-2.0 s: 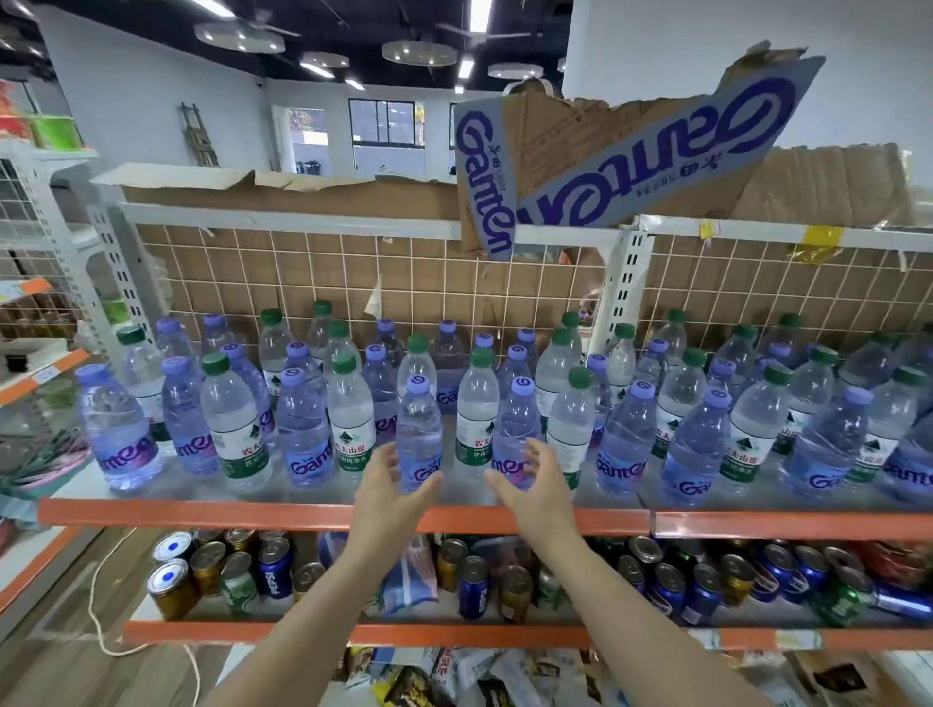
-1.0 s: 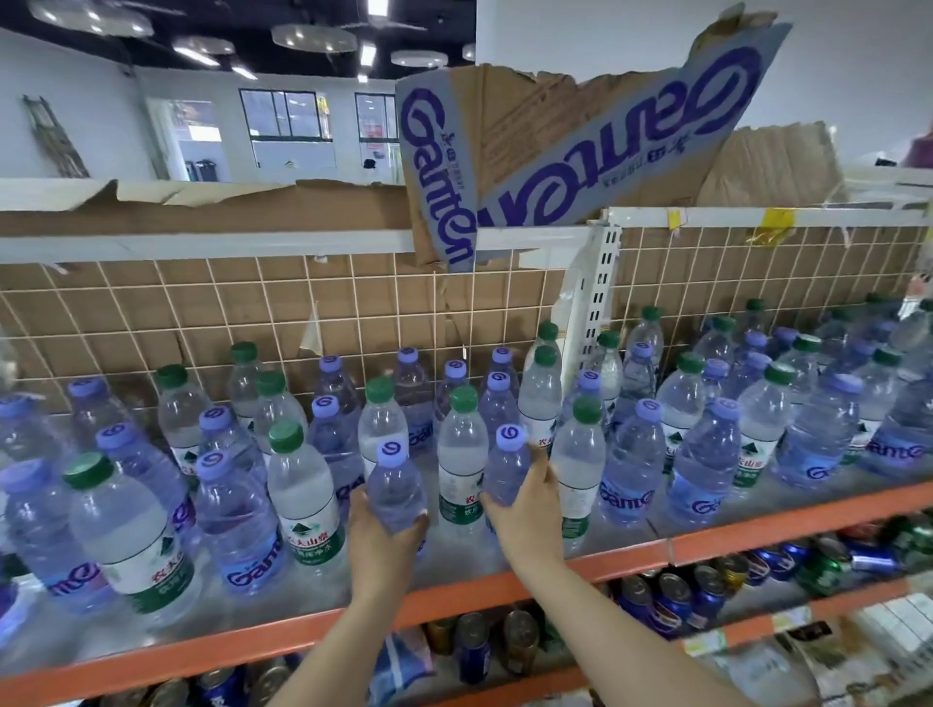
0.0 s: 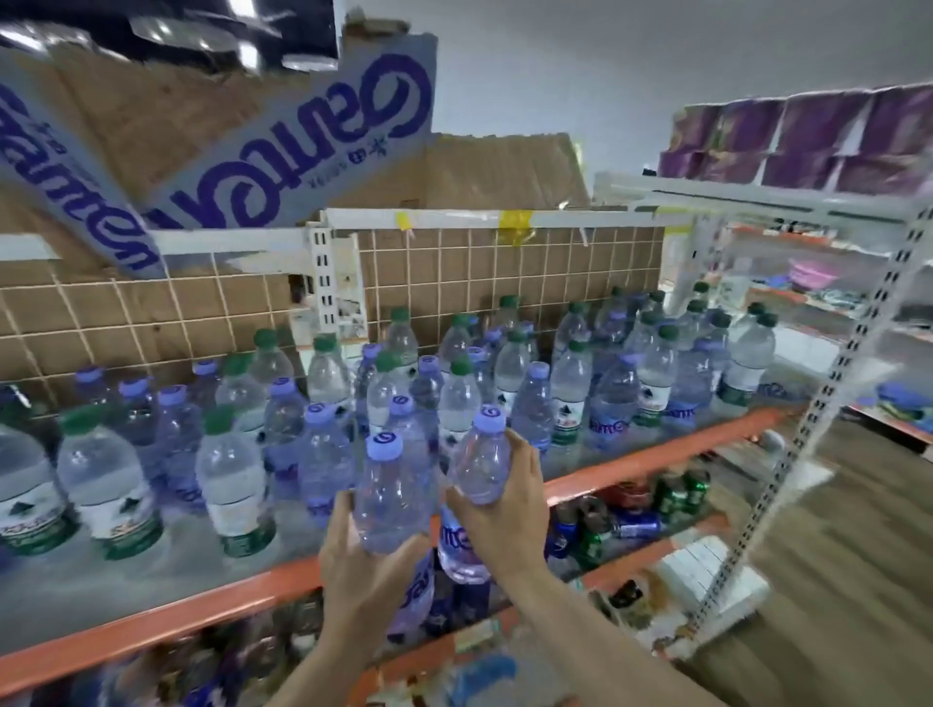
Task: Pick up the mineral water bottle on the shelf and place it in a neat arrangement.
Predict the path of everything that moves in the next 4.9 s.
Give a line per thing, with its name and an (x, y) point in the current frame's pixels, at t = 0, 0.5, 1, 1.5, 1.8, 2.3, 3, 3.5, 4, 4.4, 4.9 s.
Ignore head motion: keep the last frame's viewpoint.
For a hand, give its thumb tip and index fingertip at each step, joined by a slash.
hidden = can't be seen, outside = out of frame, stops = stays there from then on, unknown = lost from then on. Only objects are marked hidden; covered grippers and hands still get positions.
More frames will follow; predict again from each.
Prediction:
purple-capped Ganten water bottle: (394, 525) (574, 440) (629, 406) (635, 400) (635, 397) (647, 387) (685, 366) stops
purple-capped Ganten water bottle: (475, 493) (624, 440) (676, 406) (693, 398) (693, 394) (689, 392) (694, 395) (706, 397) (679, 386) (652, 387) (658, 389)
green-capped Nongfu water bottle: hidden (654, 372) (654, 372) (654, 372) (654, 372) (654, 372) (654, 372) (664, 375) (677, 382) (655, 394) (679, 381)
left hand: (427, 529)/(389, 504) (578, 458)/(561, 429) (635, 434)/(601, 399) (631, 418)/(587, 399) (626, 417)/(580, 402) (634, 407)/(589, 390) (678, 360)/(645, 335) (680, 344)/(674, 341) (694, 334)/(680, 337) (661, 343)/(658, 345) (693, 333)/(679, 338)
right hand: (445, 486)/(494, 430) (598, 430)/(643, 392) (651, 395)/(691, 368) (674, 392)/(699, 363) (676, 394)/(696, 361) (671, 390)/(689, 358) (678, 397)/(697, 361) (692, 394)/(706, 363) (670, 387)/(679, 357) (646, 391)/(655, 355) (719, 327)/(735, 312)

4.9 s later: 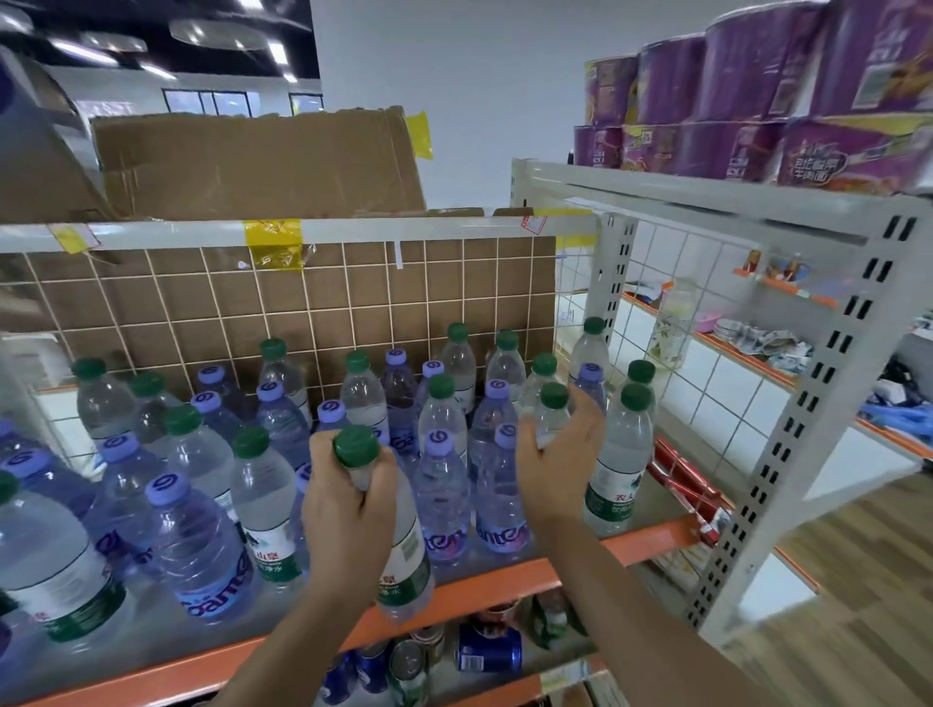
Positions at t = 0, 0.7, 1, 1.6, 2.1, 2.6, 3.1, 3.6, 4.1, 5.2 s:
green-capped Nongfu water bottle: (385, 525) (401, 540) (394, 566) (46, 683) outside outside outside outside outside outside
green-capped Nongfu water bottle: (551, 434) (568, 472) (581, 489) (240, 578) outside outside outside outside outside outside
left hand: (381, 453)/(363, 458) (388, 460)/(376, 466) (376, 483)/(363, 488) (14, 579)/outside outside outside outside outside outside outside
right hand: (528, 413)/(566, 387) (549, 450)/(587, 419) (556, 469)/(590, 428) (218, 531)/(213, 489) outside outside outside outside outside outside

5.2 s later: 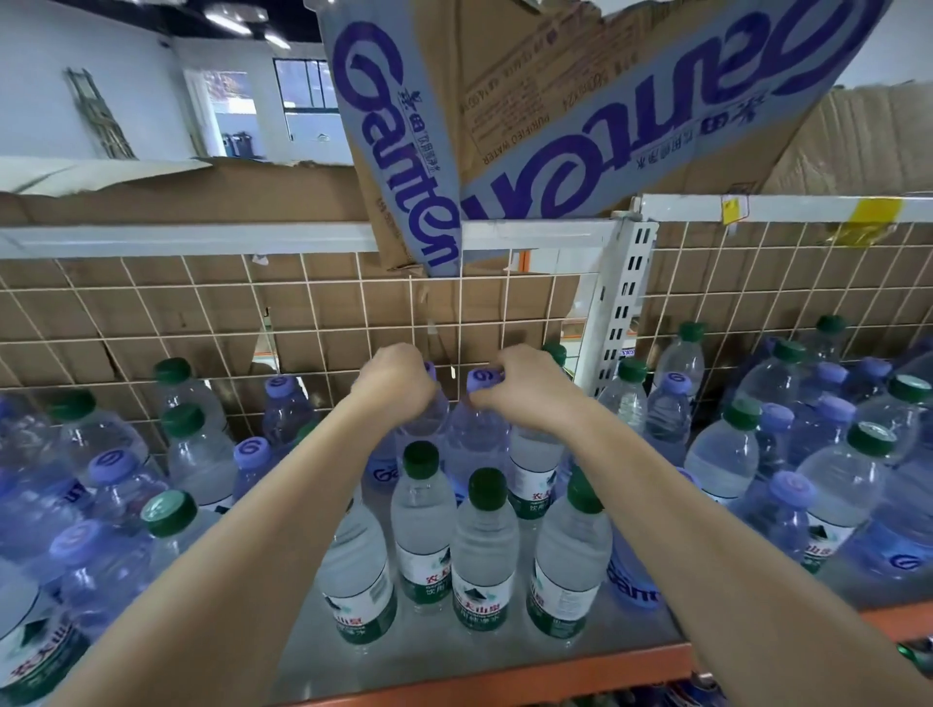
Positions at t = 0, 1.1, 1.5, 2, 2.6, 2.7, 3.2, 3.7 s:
purple-capped Ganten water bottle: (423, 415) (831, 304) outside outside outside (923, 320) (882, 374) (886, 389)
purple-capped Ganten water bottle: (478, 433) outside outside outside outside outside outside outside
left hand: (430, 382)/(415, 385) outside/(905, 210) outside outside outside outside/(928, 257) (894, 341)/(892, 342) (927, 358)/(886, 342)
right hand: (473, 398)/(493, 400) outside outside outside outside outside outside outside

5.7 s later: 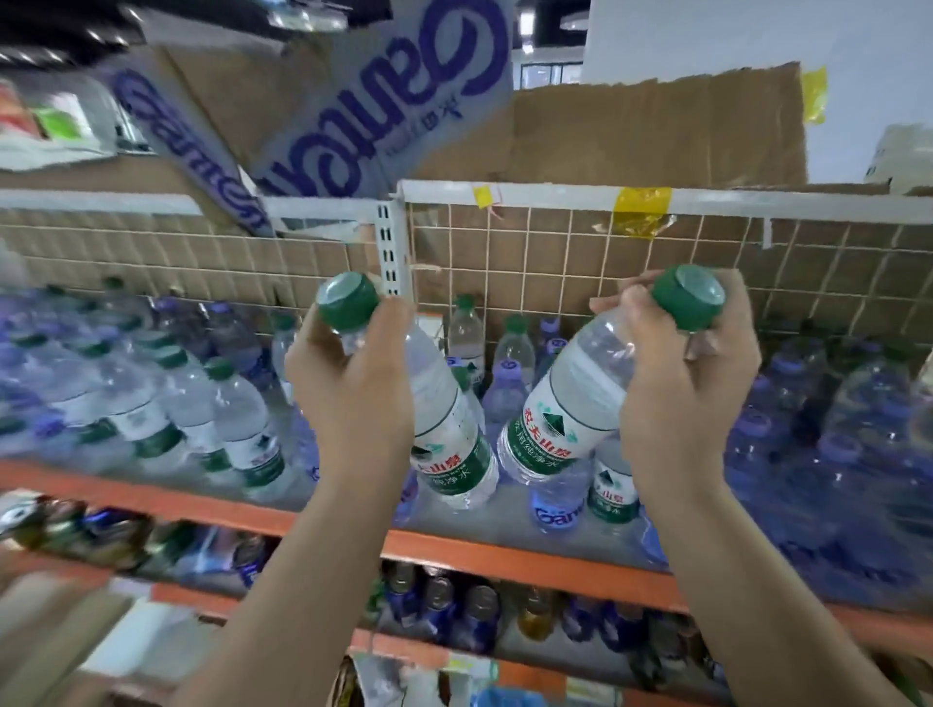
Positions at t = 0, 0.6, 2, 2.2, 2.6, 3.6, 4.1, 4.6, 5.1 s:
green-capped Nongfu water bottle: (420, 401) (94, 453) (105, 406) (112, 411) (112, 416) (112, 416) (112, 416) hidden hidden
green-capped Nongfu water bottle: (590, 386) (190, 400) (222, 343) (233, 353) (232, 350) (232, 350) (232, 350) hidden hidden
purple-capped Ganten water bottle: hidden hidden (74, 332) (74, 332) (74, 332) (130, 339) (159, 329) (211, 313) (324, 277)
purple-capped Ganten water bottle: hidden hidden hidden hidden hidden (261, 308) (279, 310) (313, 312) (400, 319)
left hand: (398, 295)/(408, 310) (40, 363)/(54, 379) (81, 356)/(65, 363) (87, 357)/(70, 350) (66, 314)/(61, 312) (117, 296)/(107, 298) unknown
right hand: (636, 278)/(651, 294) (218, 324)/(225, 339) (204, 317)/(232, 316) (217, 333)/(242, 330) (222, 299)/(247, 303) (257, 289)/(265, 291) unknown

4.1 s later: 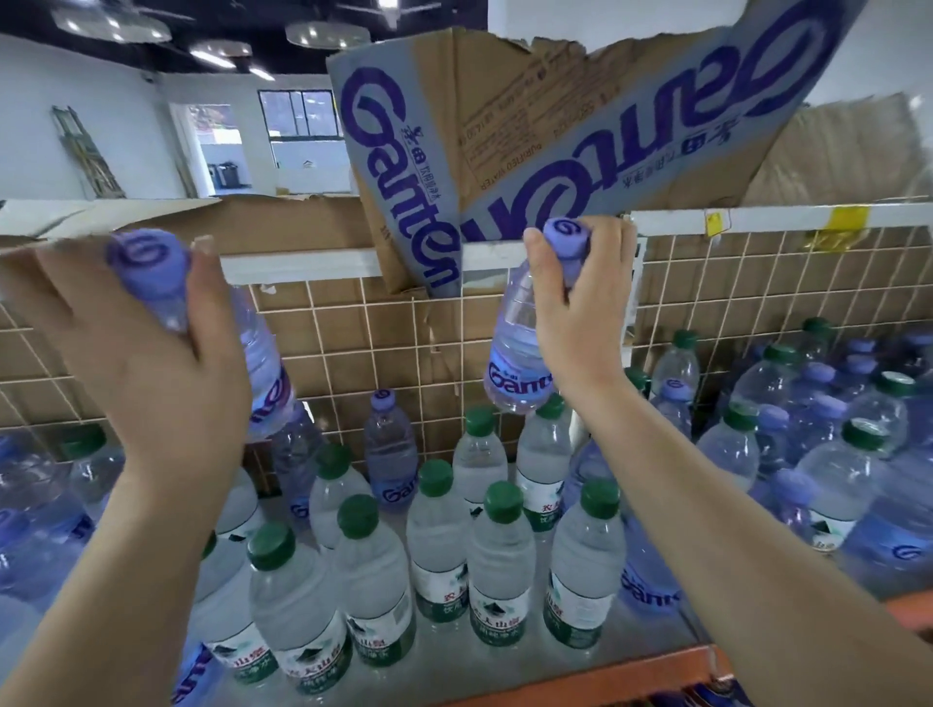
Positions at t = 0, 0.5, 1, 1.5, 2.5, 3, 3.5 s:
purple-capped Ganten water bottle: (460, 461) (758, 427) outside outside outside (919, 381) (923, 382)
purple-capped Ganten water bottle: (643, 394) outside outside outside outside outside outside

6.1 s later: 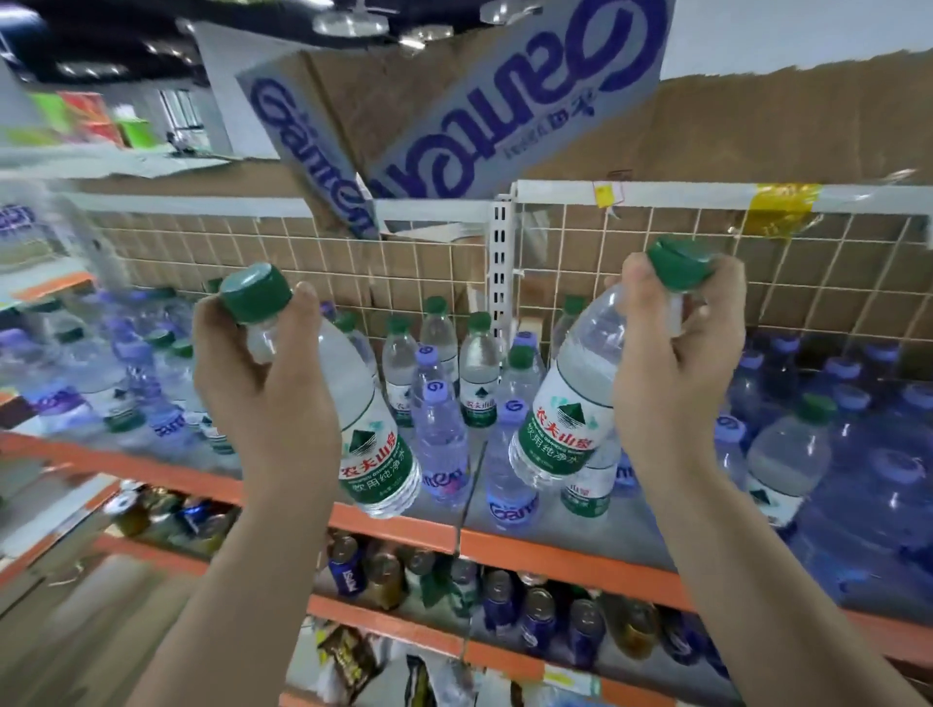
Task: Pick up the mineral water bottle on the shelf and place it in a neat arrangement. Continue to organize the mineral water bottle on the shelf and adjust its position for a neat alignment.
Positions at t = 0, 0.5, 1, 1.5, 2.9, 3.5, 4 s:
green-capped Nongfu water bottle: hidden hidden (244, 196) (296, 287) (315, 345) stops
green-capped Nongfu water bottle: (598, 372) (442, 245) (338, 196) (351, 278) (354, 327) stops
purple-capped Ganten water bottle: hidden hidden hidden hidden (258, 331) (258, 329) (230, 259)
purple-capped Ganten water bottle: hidden hidden (339, 351) (339, 351) (339, 351) (339, 350) (325, 266)
right hand: (634, 266)/(648, 269) (466, 153)/(480, 160) (355, 132)/(368, 138) (338, 231)/(364, 229) (304, 298)/(321, 290) (315, 321)/(325, 318) (288, 213)/(307, 213)

